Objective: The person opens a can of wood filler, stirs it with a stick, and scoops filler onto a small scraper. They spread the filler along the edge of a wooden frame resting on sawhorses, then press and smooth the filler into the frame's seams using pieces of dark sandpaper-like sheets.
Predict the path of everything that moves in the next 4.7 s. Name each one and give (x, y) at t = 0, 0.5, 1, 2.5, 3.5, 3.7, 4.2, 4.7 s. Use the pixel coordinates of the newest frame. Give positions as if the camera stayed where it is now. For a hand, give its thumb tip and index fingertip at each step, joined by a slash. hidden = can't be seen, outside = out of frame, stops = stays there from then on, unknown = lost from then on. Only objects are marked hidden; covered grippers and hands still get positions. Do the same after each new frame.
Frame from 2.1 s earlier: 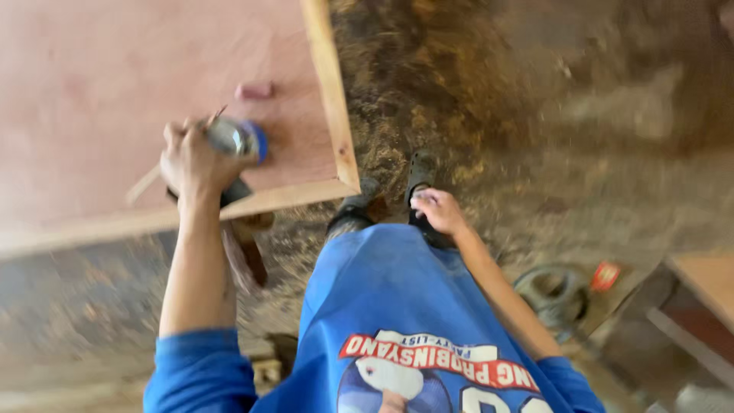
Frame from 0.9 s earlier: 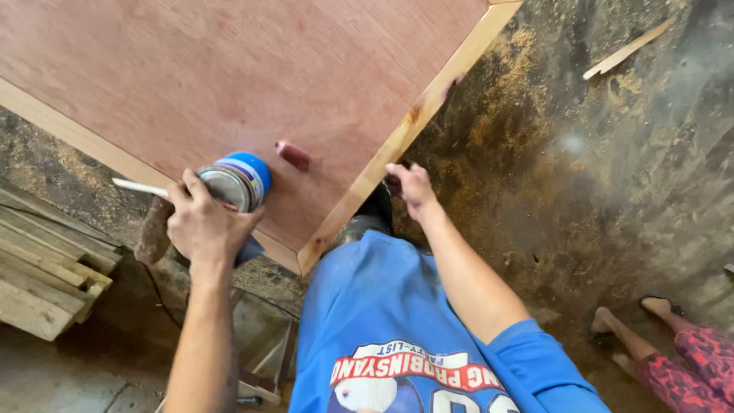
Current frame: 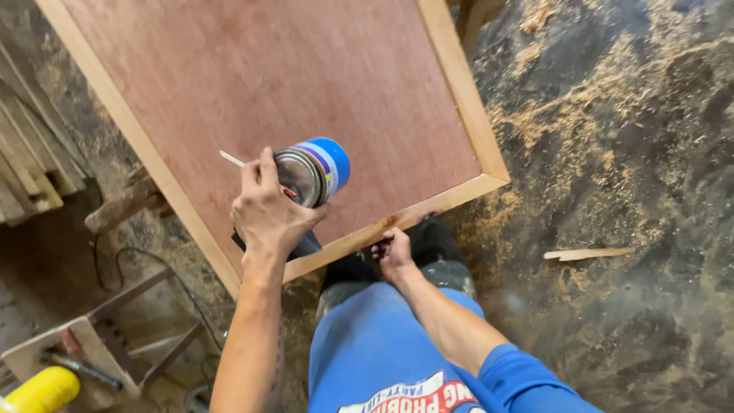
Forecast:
blue can of wood filler: (312, 172) (369, 113) (360, 106) stops
round metal can lid: (295, 179) (371, 110) (357, 104) stops
thin red-tipped wooden stick: (243, 165) (313, 103) (323, 95) (332, 88) (295, 68) (274, 43) (264, 78) (286, 94)
small pink-red hardener tube: (261, 229) (261, 229) (261, 229) (306, 167) (315, 167) (335, 160) (284, 121) hidden
dark gray metal scraper: (304, 245) (373, 176) (301, 229) (306, 213) (320, 216) (337, 205) (289, 204) (283, 235)
black metal scraper: hidden hidden hidden hidden hidden hidden (318, 181) (316, 202)
left hand: (321, 201)/(263, 142) (386, 142)/(336, 78) (322, 187)/(245, 142) (281, 165)/(294, 166) (287, 163)/(302, 152) (309, 155)/(314, 149) (290, 118)/(291, 111) (314, 142)/(318, 136)
right hand: (382, 220)/(374, 225) (430, 214)/(427, 212) (463, 184)/(466, 167) (333, 85)/(348, 68) (308, 62)/(322, 61) (293, 33)/(308, 40) (309, 96)/(311, 99) (313, 118)/(306, 98)

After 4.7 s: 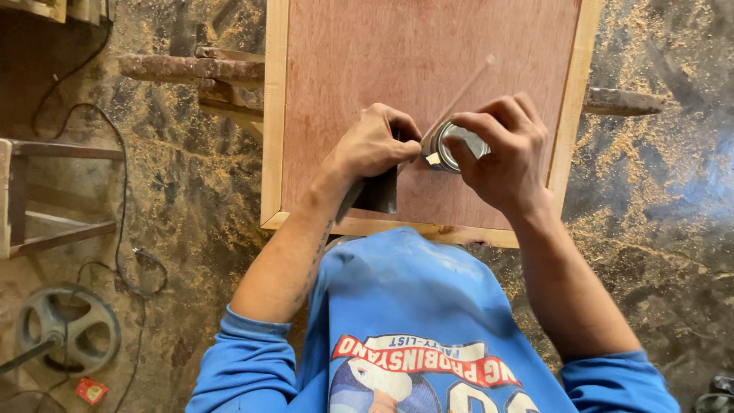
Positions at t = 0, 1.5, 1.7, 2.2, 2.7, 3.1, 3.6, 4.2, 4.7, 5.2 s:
thin red-tipped wooden stick: (447, 110) (454, 149) (461, 164) (471, 172) (452, 154) (451, 96) (437, 87) (403, 82) (423, 131) (423, 180)
dark gray metal scraper: (350, 200) (339, 175) stops
black metal scraper: (380, 192) (360, 175) stops
left hand: (419, 150)/(419, 147) (408, 173)/(407, 169) (448, 162)/(451, 155) (451, 164)/(449, 167) (434, 158)/(434, 163) (424, 112)/(429, 113) (420, 102)/(424, 92) (387, 88)/(393, 92) (413, 131)/(420, 126) (441, 154)/(445, 158)
right hand: (446, 137)/(453, 122) (472, 161)/(474, 158) (463, 168)/(468, 165) (470, 169)/(474, 173) (444, 165)/(450, 161) (443, 114)/(450, 109) (437, 96)/(442, 97) (408, 91)/(412, 93) (439, 139)/(430, 130) (458, 152)/(449, 146)

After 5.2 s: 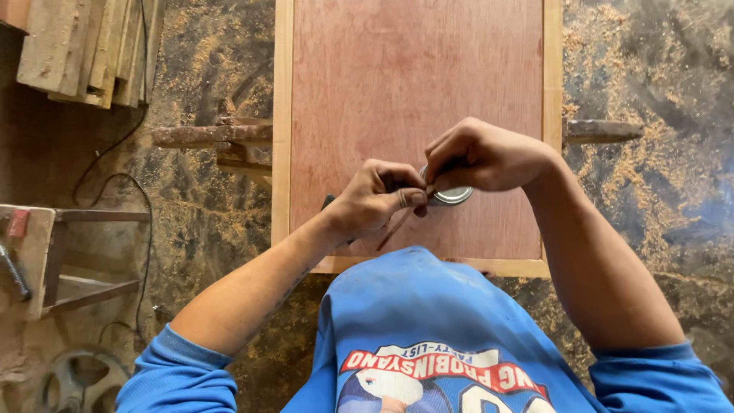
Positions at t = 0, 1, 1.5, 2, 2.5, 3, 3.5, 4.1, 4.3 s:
thin red-tipped wooden stick: (404, 218) (349, 180) (378, 226) (433, 229) (416, 220) (399, 209) (383, 219) (408, 230) (423, 236)
dark gray metal scraper: (329, 204) (329, 204) (329, 204) (333, 223) (325, 212) (302, 214) (301, 207) (306, 202) (314, 198)
black metal scraper: (361, 221) (361, 221) (361, 221) (369, 223) (332, 239) (321, 237) (303, 246) (312, 250) (318, 243)
left hand: (425, 195)/(429, 198) (321, 205)/(319, 202) (369, 261)/(370, 259) (371, 254)/(371, 199) (346, 225)/(311, 185) (300, 214)/(277, 202) (268, 235)/(269, 234) (301, 208)/(290, 206) (311, 204)/(299, 198)
right hand: (437, 192)/(429, 187) (443, 255)/(441, 246) (376, 249)/(374, 248) (431, 252)/(431, 253) (418, 241)/(421, 241) (407, 231)/(410, 232) (395, 239)/(398, 237) (418, 251)/(421, 250) (434, 256)/(436, 255)

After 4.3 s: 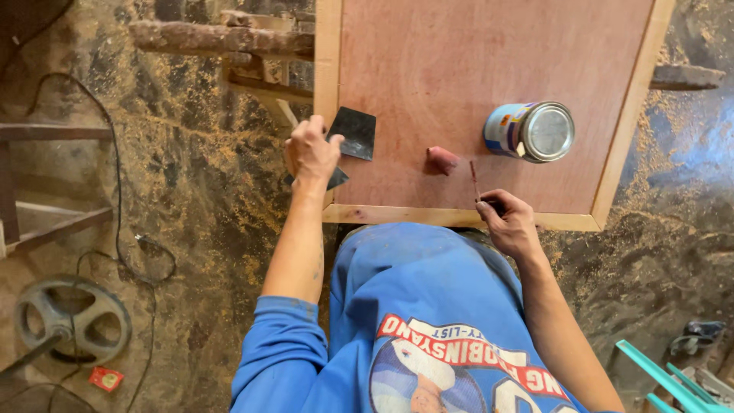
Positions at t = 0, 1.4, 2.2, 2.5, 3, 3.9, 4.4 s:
blue can of wood filler: (528, 131) (528, 131) (528, 131) (528, 131) (519, 138) (539, 150) (531, 154)
round metal can lid: (548, 131) (548, 131) (539, 139) (539, 147) (551, 179) (580, 176) (580, 176)
thin red-tipped wooden stick: (475, 184) (432, 149) (386, 78) stops
small pink-red hardener tube: (442, 158) (410, 141) (364, 67) stops
black metal scraper: (334, 178) (392, 187) stops
flat wooden stirring stick: (521, 149) (521, 149) (521, 149) (521, 149) (524, 141) (630, 155) (617, 161)
left hand: (341, 137)/(326, 129) (399, 156)/(404, 131) (362, 96)/(361, 46) (427, 148)/(451, 92) (486, 176)/(505, 101) (523, 180)/(526, 120) (512, 179)/(521, 124)
right hand: (480, 203)/(480, 202) (446, 159)/(449, 142) (517, 181)/(568, 111) (511, 179)/(561, 121) (526, 181)/(578, 158) (583, 170)/(588, 163) (558, 175)/(563, 165)

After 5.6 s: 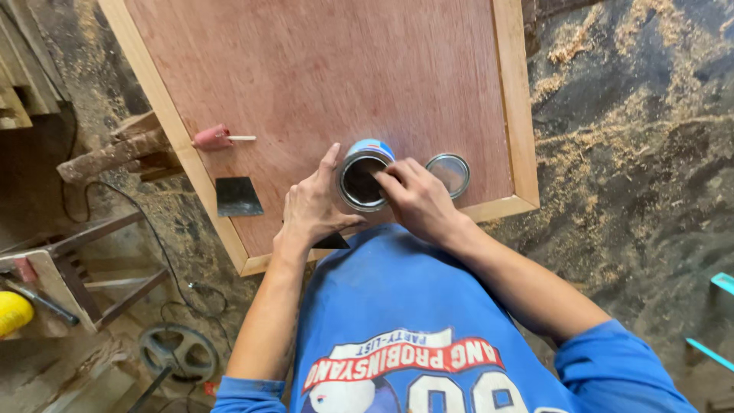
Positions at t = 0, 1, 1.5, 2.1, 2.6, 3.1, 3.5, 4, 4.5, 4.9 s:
blue can of wood filler: (368, 174) (356, 153) (351, 155) (346, 163) (372, 135) (373, 140) (379, 154) (379, 161) (381, 163) (386, 160)
flat wooden stirring stick: (377, 177) (355, 163) (341, 167) (348, 182) (366, 153) (366, 164) (382, 162) (393, 188) (398, 201) (419, 185)
left hand: (367, 211)/(335, 140) (349, 182)/(346, 116) (334, 189)/(347, 123) (329, 196)/(316, 115) (394, 161)/(358, 110) (385, 171)/(361, 106) (384, 180)/(375, 118) (382, 192)/(393, 134) (392, 187)/(401, 140) (387, 191)/(418, 144)
right hand: (387, 192)/(380, 179) (378, 167)/(367, 162) (374, 172)/(359, 169) (381, 188)/(367, 181) (397, 160)/(388, 152) (399, 165)/(386, 158) (409, 170)/(399, 162) (423, 195)/(411, 179) (426, 203)/(414, 191) (451, 186)/(446, 176)

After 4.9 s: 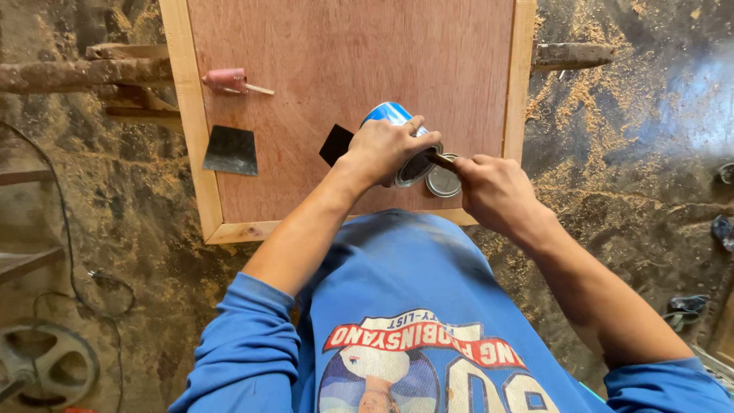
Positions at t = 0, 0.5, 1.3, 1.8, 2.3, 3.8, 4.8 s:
blue can of wood filler: (401, 143) (405, 146) (402, 141) (401, 141) (406, 140) (380, 159) (388, 170)
flat wooden stirring stick: (443, 162) (445, 172) (429, 169) (441, 145) (433, 142) (402, 176) (416, 179)
left hand: (390, 177)/(433, 135) (397, 177)/(436, 152) (394, 176)/(422, 117) (391, 177)/(423, 115) (392, 173)/(427, 116) (359, 179)/(371, 139) (370, 191)/(386, 148)
right hand: (463, 174)/(457, 165) (464, 169)/(457, 171) (444, 174)/(438, 168) (459, 167)/(452, 157) (451, 165)/(443, 151) (421, 197)/(428, 196) (428, 198)/(421, 193)

